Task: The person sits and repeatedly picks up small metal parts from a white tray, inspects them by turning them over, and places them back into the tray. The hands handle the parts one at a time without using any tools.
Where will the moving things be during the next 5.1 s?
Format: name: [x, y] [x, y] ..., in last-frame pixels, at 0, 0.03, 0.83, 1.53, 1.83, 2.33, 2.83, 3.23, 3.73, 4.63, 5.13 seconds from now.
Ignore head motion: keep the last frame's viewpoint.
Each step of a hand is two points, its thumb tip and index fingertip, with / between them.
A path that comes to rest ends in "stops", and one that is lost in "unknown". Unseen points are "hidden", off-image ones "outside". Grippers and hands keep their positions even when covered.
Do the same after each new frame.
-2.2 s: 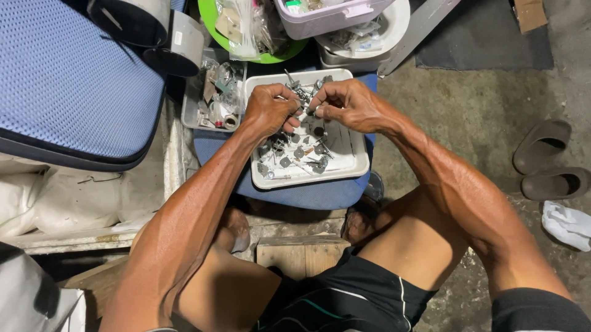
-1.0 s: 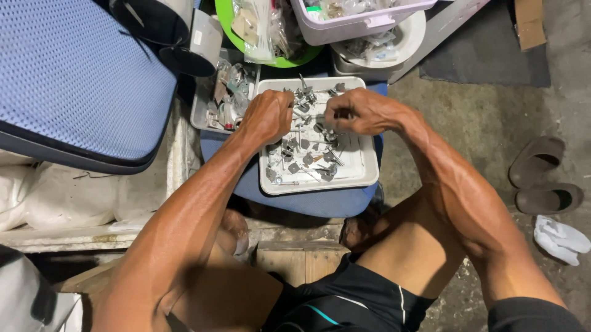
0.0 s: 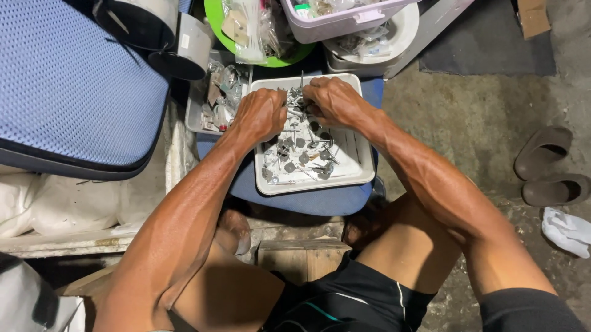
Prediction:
silver roofing nail: hidden hidden hidden [307, 97] [327, 95] hidden hidden hidden hidden hidden hidden
thin metal nail: hidden hidden hidden hidden hidden hidden [311, 101] [325, 87] [327, 90] hidden hidden
left hand: [281, 111]/[284, 109] [281, 111]/[284, 109] [282, 110]/[283, 108] [308, 102]/[306, 108] [316, 102]/[307, 85] [285, 128]/[293, 130] [307, 107]/[309, 105] [302, 119]/[308, 126] [310, 126]/[308, 124] [302, 103]/[305, 96] [302, 107]/[309, 100]
right hand: [316, 112]/[310, 102] [315, 112]/[310, 102] [325, 98]/[326, 90] [308, 92]/[314, 92] [330, 83]/[335, 86] [333, 108]/[333, 101] [315, 102]/[316, 101] [327, 91]/[329, 99] [329, 93]/[331, 99] [327, 118]/[330, 124] [323, 118]/[329, 123]

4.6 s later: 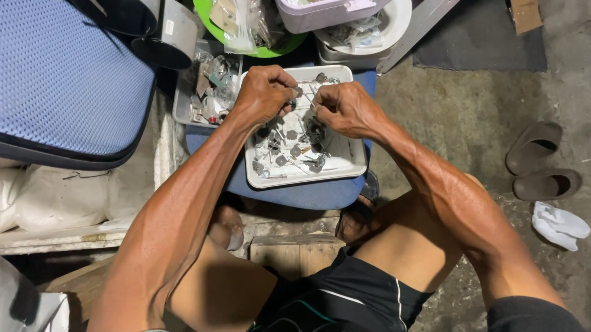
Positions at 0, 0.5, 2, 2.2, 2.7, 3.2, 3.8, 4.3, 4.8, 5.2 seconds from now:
silver roofing nail: hidden hidden hidden hidden hidden hidden hidden hidden [343, 98] [330, 95]
left hand: [292, 94]/[295, 86] [292, 97]/[299, 91] [283, 108]/[277, 107] [280, 111]/[278, 110] [293, 86]/[295, 86] [265, 100]/[274, 102] [285, 104]/[289, 102] [296, 99]/[292, 99] [311, 84]/[315, 85] [320, 87]/[323, 87]
right hand: [317, 109]/[320, 116] [313, 109]/[319, 115] [324, 100]/[322, 89] [319, 105]/[317, 95] [296, 94]/[290, 60] [307, 74]/[304, 71] [325, 71]/[319, 63] [347, 73]/[341, 69] [347, 93]/[338, 89] [340, 96]/[332, 90]

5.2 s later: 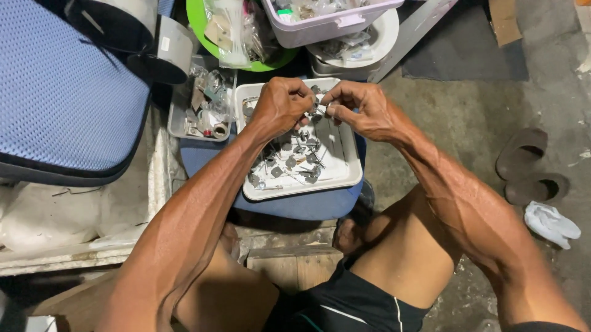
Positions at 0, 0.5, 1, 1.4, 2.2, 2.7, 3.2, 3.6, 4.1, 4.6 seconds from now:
left hand: [310, 100]/[314, 100] [304, 99]/[306, 100] [267, 71]/[272, 74] [266, 91]/[273, 90] [304, 106]/[303, 109] [264, 116]/[267, 114] [281, 109]/[286, 110] [261, 91]/[274, 90] [290, 92]/[289, 98] [296, 102]/[292, 99]
right hand: [331, 108]/[323, 104] [328, 108]/[324, 94] [347, 102]/[350, 118] [329, 113]/[331, 105] [315, 116]/[310, 108] [332, 123]/[320, 113] [335, 111]/[328, 108] [314, 115]/[298, 86] [304, 101]/[298, 92] [300, 103]/[306, 99]

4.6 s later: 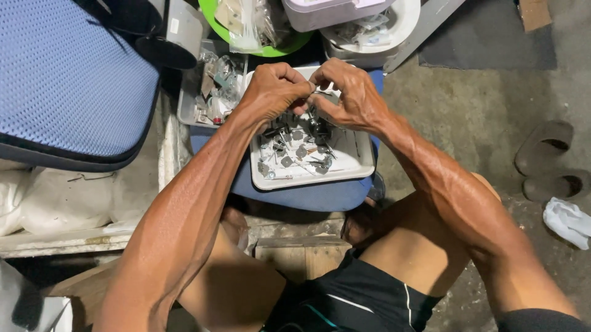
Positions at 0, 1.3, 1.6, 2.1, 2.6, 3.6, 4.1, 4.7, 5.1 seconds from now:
silver roofing nail: hidden [307, 111] [326, 91] [320, 90] hidden hidden hidden hidden hidden
silver roofing nail: hidden hidden hidden hidden hidden [318, 90] [334, 92] hidden hidden
left hand: [308, 90]/[303, 87] [300, 127]/[292, 130] [314, 96]/[306, 110] [318, 98]/[318, 87] [294, 110]/[291, 115] [311, 83]/[316, 84] [331, 78]/[331, 76] [319, 156]/[312, 147] [311, 146]/[307, 149]
right hand: [312, 92]/[319, 87] [320, 122]/[316, 111] [333, 94]/[333, 86] [318, 97]/[323, 95] [331, 116]/[332, 111] [333, 112]/[325, 110] [343, 97]/[344, 91] [347, 105]/[345, 91] [341, 140]/[327, 121]

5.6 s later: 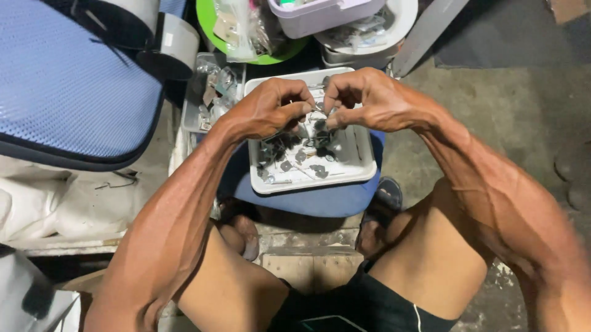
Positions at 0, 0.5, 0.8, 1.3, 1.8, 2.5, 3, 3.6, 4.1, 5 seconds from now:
silver roofing nail: hidden hidden hidden [331, 97] [338, 84] [333, 104] [322, 121] hidden hidden hidden
left hand: [311, 108]/[312, 113] [277, 112]/[280, 115] [284, 124]/[281, 122] [307, 103]/[312, 98] [320, 96]/[322, 104] [323, 113]/[325, 110] [305, 133]/[299, 129] [279, 153]/[277, 147] [310, 102]/[314, 108] [307, 147]/[311, 139]
right hand: [329, 121]/[328, 110] [347, 149]/[343, 141] [336, 157]/[328, 149] [337, 94]/[330, 88] [339, 91]/[335, 77] [336, 108]/[333, 97] [334, 121]/[334, 117] [329, 134]/[333, 132] [327, 108]/[318, 101] [340, 134]/[342, 131]

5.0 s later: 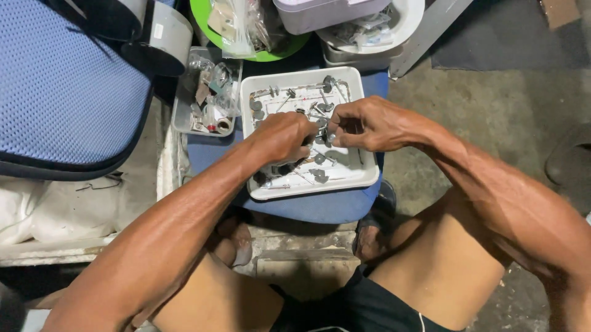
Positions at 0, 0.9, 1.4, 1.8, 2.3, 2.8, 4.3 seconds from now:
silver roofing nail: [324, 136] [320, 111] [326, 112] [323, 120] hidden hidden hidden
silver roofing nail: hidden hidden hidden hidden [316, 129] [321, 121] [328, 124]
left hand: [302, 155]/[306, 146] [308, 115]/[307, 107] [317, 113]/[321, 109] [307, 120]/[311, 113] [292, 124]/[296, 122] [306, 123]/[307, 129] [296, 128]/[302, 125]
right hand: [337, 142]/[339, 139] [338, 115]/[341, 114] [335, 114]/[339, 110] [331, 122]/[332, 113] [328, 140]/[326, 135] [337, 126]/[335, 118] [343, 133]/[339, 127]

